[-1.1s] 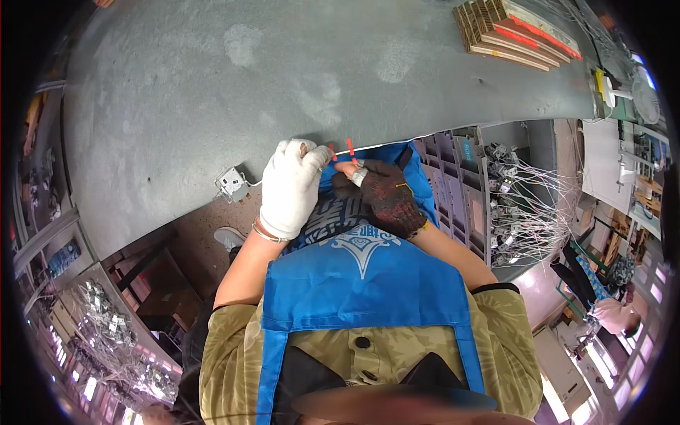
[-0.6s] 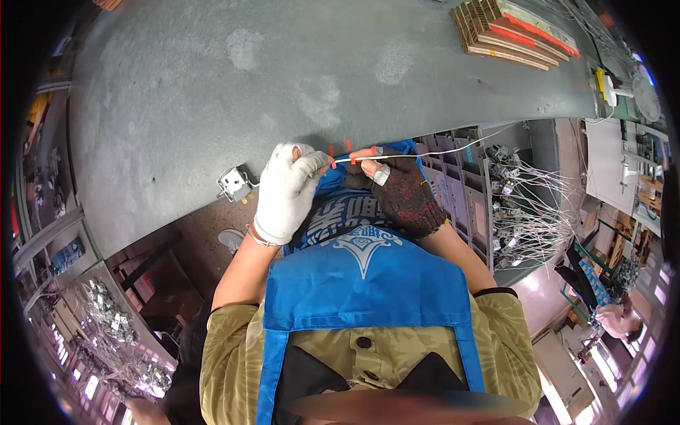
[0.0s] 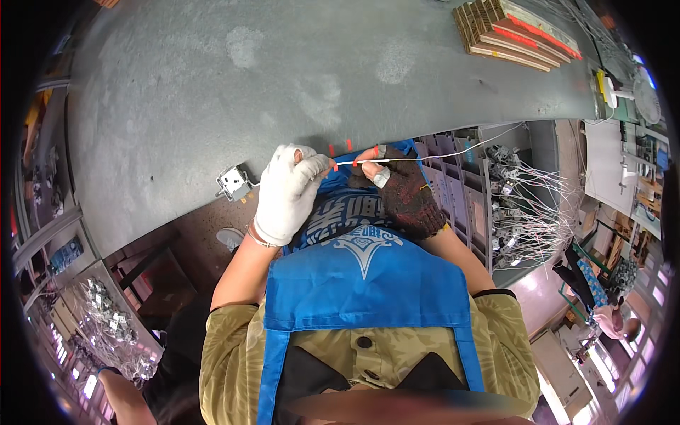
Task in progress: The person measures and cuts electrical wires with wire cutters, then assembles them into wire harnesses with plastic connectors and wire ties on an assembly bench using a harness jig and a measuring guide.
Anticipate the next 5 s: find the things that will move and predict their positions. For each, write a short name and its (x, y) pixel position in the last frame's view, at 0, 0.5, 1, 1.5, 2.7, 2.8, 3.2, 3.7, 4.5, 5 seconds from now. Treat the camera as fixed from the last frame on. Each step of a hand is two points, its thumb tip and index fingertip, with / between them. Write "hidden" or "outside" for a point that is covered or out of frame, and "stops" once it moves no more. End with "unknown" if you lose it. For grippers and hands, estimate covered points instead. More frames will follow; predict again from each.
white wire with red bands and metal switch block: (359, 161) (360, 164) (366, 169) (372, 162) (407, 168) (429, 157) (445, 162) (441, 166) (439, 161) (442, 170)
left hand: (322, 172)/(327, 164) (324, 176)/(328, 166) (327, 175)/(332, 166) (353, 161)/(353, 158) (366, 168)/(374, 162) (380, 169)/(390, 162) (421, 161)/(433, 155) (418, 164)/(424, 159) (413, 158)/(417, 153) (416, 161)/(427, 154)
right hand: (365, 164)/(356, 162) (368, 163)/(349, 155) (545, 160)/(539, 150) (575, 140)/(568, 122) (591, 133)/(583, 113) (596, 140)/(590, 118) (603, 152)/(597, 127) (600, 148)/(594, 125) (604, 139)/(596, 119) (606, 142)/(598, 125)

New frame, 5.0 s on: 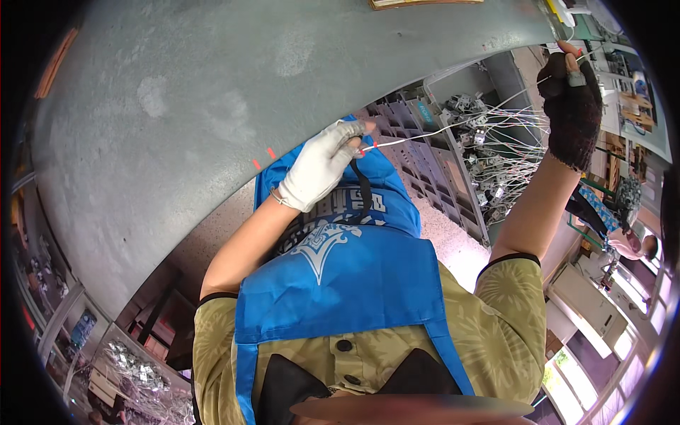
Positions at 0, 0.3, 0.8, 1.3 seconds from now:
left hand: (355, 142)/(366, 130) (352, 155)/(359, 143) (353, 156)/(367, 145) (362, 166)/(378, 156)
right hand: (569, 57)/(556, 41) (575, 59)/(561, 39) (576, 59)/(561, 39) (591, 59)/(578, 35)

